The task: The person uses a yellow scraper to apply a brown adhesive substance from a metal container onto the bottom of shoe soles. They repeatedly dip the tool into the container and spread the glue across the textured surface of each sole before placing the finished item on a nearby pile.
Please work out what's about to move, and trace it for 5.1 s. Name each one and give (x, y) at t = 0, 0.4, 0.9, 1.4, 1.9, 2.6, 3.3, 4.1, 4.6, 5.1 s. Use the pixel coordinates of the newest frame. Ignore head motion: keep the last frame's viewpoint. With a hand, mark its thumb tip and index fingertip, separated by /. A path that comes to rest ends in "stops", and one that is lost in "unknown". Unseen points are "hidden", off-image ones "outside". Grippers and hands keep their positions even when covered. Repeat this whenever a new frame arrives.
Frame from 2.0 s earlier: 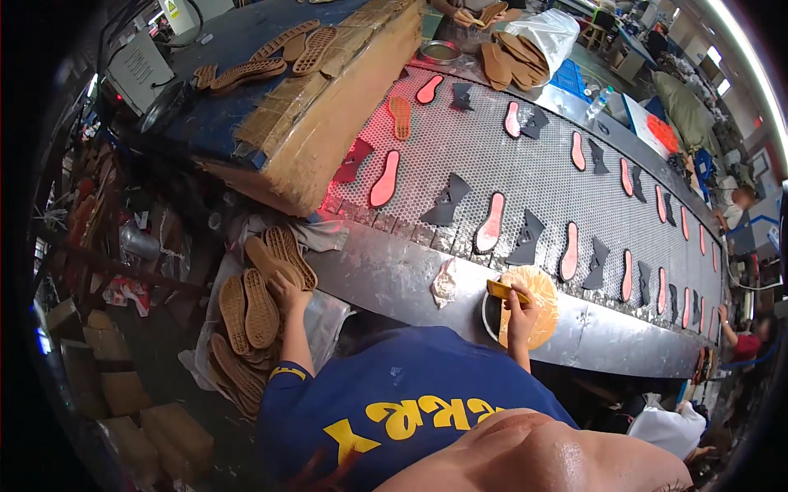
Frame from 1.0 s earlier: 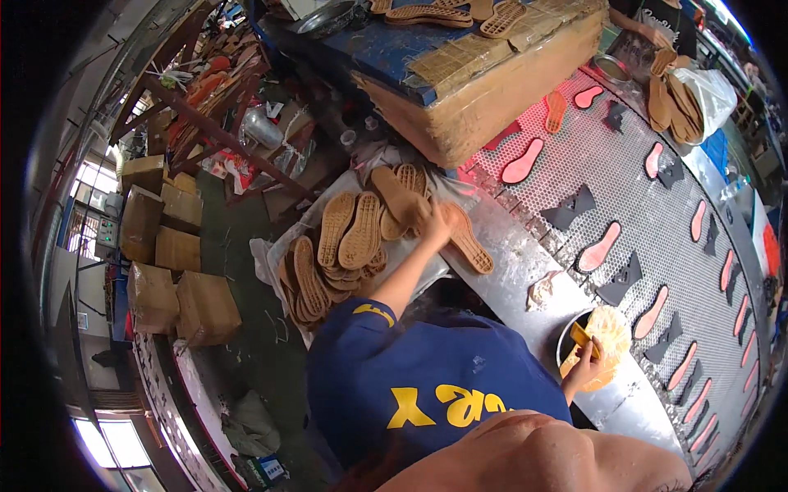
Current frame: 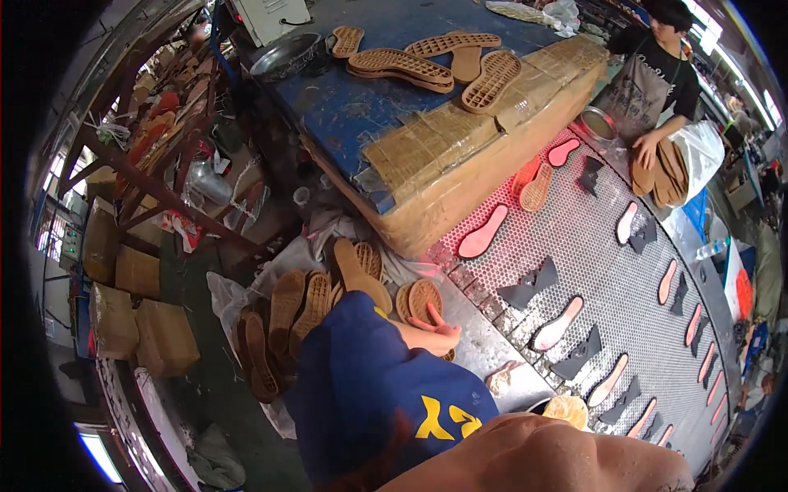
yellow glue scraper brush: (540, 421) (543, 422) (548, 422) (550, 415) hidden hidden hidden hidden (538, 447) (538, 449)
brown rubber shoe sole: (428, 315) (428, 315) (428, 315) (428, 315) (428, 315) (462, 339) (453, 343) (458, 344) (462, 351) (465, 354)
right hand: (543, 433)/(548, 431) (550, 421)/(554, 418) (556, 424)/(560, 419) (552, 419)/(555, 414) (542, 430)/(547, 424) (535, 429)/(541, 424) (536, 439)/(540, 435) (536, 445)/(541, 441) (540, 446)/(545, 443) (542, 450)/(546, 446)

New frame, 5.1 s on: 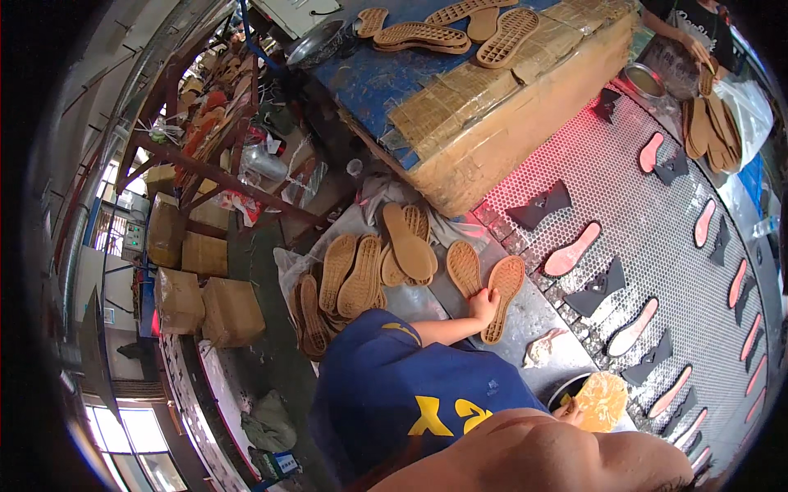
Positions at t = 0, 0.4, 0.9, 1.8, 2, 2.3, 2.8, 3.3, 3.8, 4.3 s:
brown rubber shoe sole: (501, 296) (509, 298) (511, 300) (516, 303) (516, 304) (512, 302) (510, 300) (560, 309) (574, 370) (567, 389)
left hand: (497, 290)/(490, 298) (504, 293)/(497, 301) (506, 294)/(499, 299) (510, 297)/(501, 301) (511, 298)/(503, 301) (509, 296)/(500, 300) (509, 290)/(501, 290) (546, 314)/(564, 305) (553, 362)/(577, 364) (545, 385)/(560, 386)

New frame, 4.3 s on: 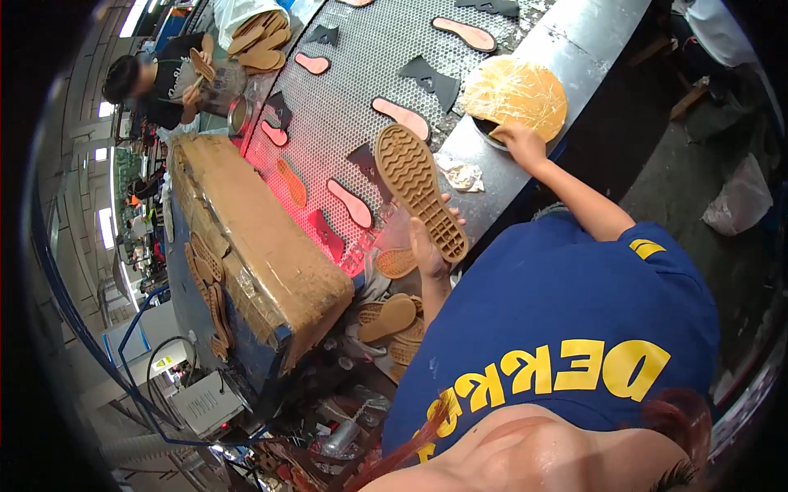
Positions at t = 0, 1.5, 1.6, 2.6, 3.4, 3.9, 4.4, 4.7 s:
yellow glue scraper brush: (497, 134) (423, 156) (421, 154) (419, 184) (436, 219) (443, 231) (449, 232) (450, 230)
brown rubber shoe sole: (419, 191) (430, 181) (429, 180) (423, 191) (418, 188) (424, 192) (441, 192) (449, 193)
left hand: (413, 219)/(428, 193) (375, 236)/(432, 185) (374, 235)/(431, 183) (376, 215)/(415, 179) (369, 206)/(414, 170) (377, 204)/(420, 171) (392, 200)/(436, 174) (402, 195)/(445, 169)
right hand: (503, 132)/(500, 127) (469, 192)/(465, 173) (466, 186)/(464, 167) (452, 202)/(445, 193) (472, 223)/(461, 220) (485, 230)/(476, 231) (487, 198)/(483, 208) (480, 179)/(477, 189)

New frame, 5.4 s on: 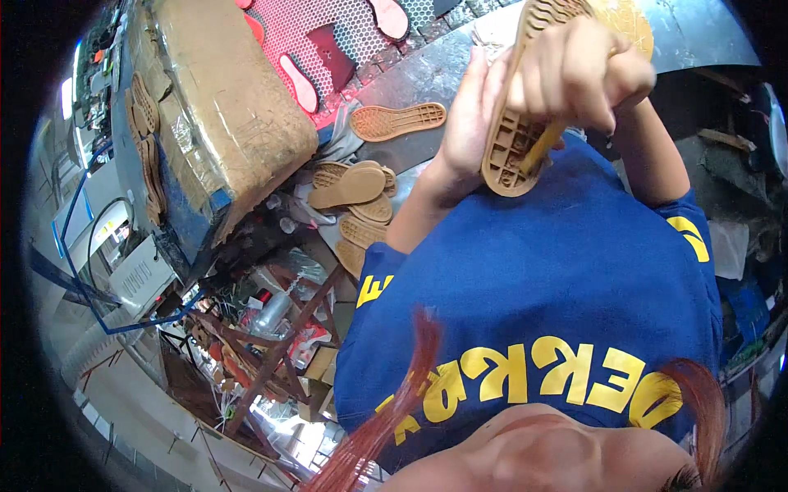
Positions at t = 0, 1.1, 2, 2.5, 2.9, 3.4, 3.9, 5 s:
yellow glue scraper brush: (542, 145) (570, 39) (520, 39) (470, 96) (463, 104) (429, 141) (424, 160) (406, 98)
brown rubber shoe sole: (529, 98) (364, 105) (401, 110) (404, 103) (425, 101) (442, 82) (453, 78) (407, 76)
left hand: (455, 48)/(546, 66) (379, 125)/(319, 78) (464, 126)/(375, 62) (469, 93)/(398, 44) (399, 69)/(400, 38) (487, 73)/(441, 24) (490, 92)/(474, 30) (322, 75)/(407, 21)
right hand: (604, 97)/(605, 128) (601, 35)/(581, 30) (544, 100)/(533, 54) (497, 170)/(492, 107) (488, 188)/(482, 116) (489, 239)/(461, 151) (486, 214)/(472, 173) (457, 93)/(432, 88)

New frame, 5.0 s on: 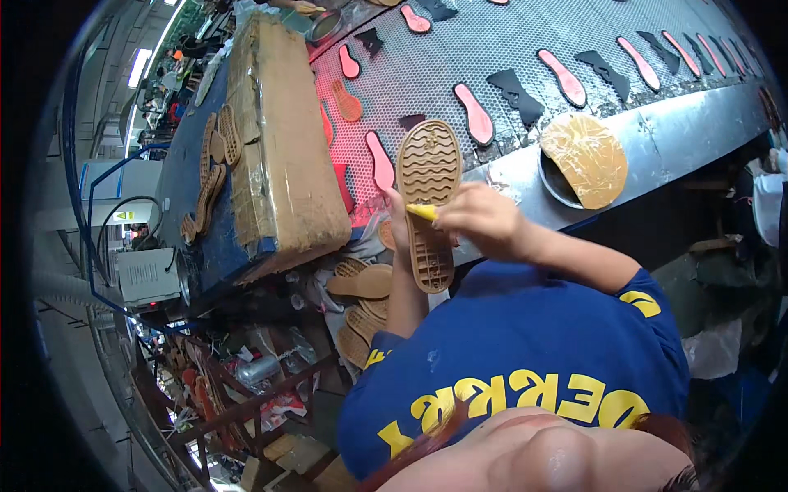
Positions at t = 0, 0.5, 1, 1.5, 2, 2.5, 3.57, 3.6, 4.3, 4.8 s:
yellow glue scraper brush: (426, 212) (456, 148) (441, 260) (509, 177) (571, 180) (560, 181) (523, 132) (522, 132) (505, 132) (502, 106)
brown rubber shoe sole: (430, 200) (435, 214) (435, 216) (351, 104) (356, 98) stops
brown rubber shoe sole: (390, 235) (390, 235) (390, 235) (390, 235) (390, 235) (413, 216) (530, 146) (527, 147) (497, 76) (496, 72)
left hand: (377, 186)/(436, 162) (393, 187)/(454, 169) (398, 187)/(449, 172) (310, 116)/(341, 89) (444, 244)/(407, 253) (432, 229)/(415, 219) (448, 205)/(487, 183) (449, 206)/(488, 184) (444, 192)/(486, 171) (438, 153)/(488, 143)
right hand: (456, 214)/(442, 208) (475, 172)/(463, 160) (473, 263)/(453, 265) (528, 177)/(523, 167) (574, 177)/(574, 172) (560, 186)/(556, 182) (532, 154)/(537, 134) (529, 154)/(534, 133) (516, 154)/(520, 136) (519, 124)/(518, 109)

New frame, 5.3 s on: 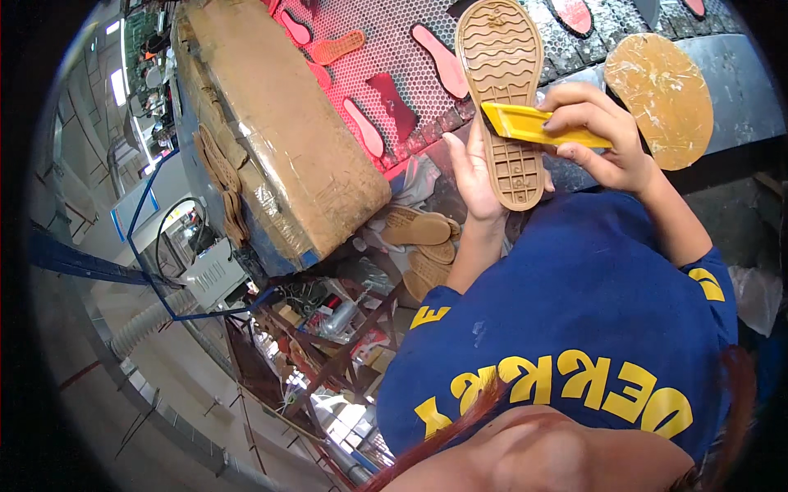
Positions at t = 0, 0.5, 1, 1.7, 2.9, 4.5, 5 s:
yellow glue scraper brush: (532, 125) (532, 170) (542, 176) (569, 182) (639, 121) (498, 283) (483, 294)
brown rubber shoe sole: (506, 102) (487, 104) (509, 113) (567, 162) (540, 290) (494, 371) (466, 374)
left hand: (433, 137)/(498, 93) (431, 130)/(489, 89) (441, 128)/(503, 96) (471, 134)/(553, 124) (529, 233)/(466, 189) (431, 248)/(443, 201) (426, 230)/(448, 201)
right hand: (561, 150)/(554, 126) (553, 197)/(551, 170) (573, 189)/(563, 171) (590, 179)/(592, 181) (669, 129)/(657, 118) (520, 329)/(519, 286) (503, 332)/(503, 303)

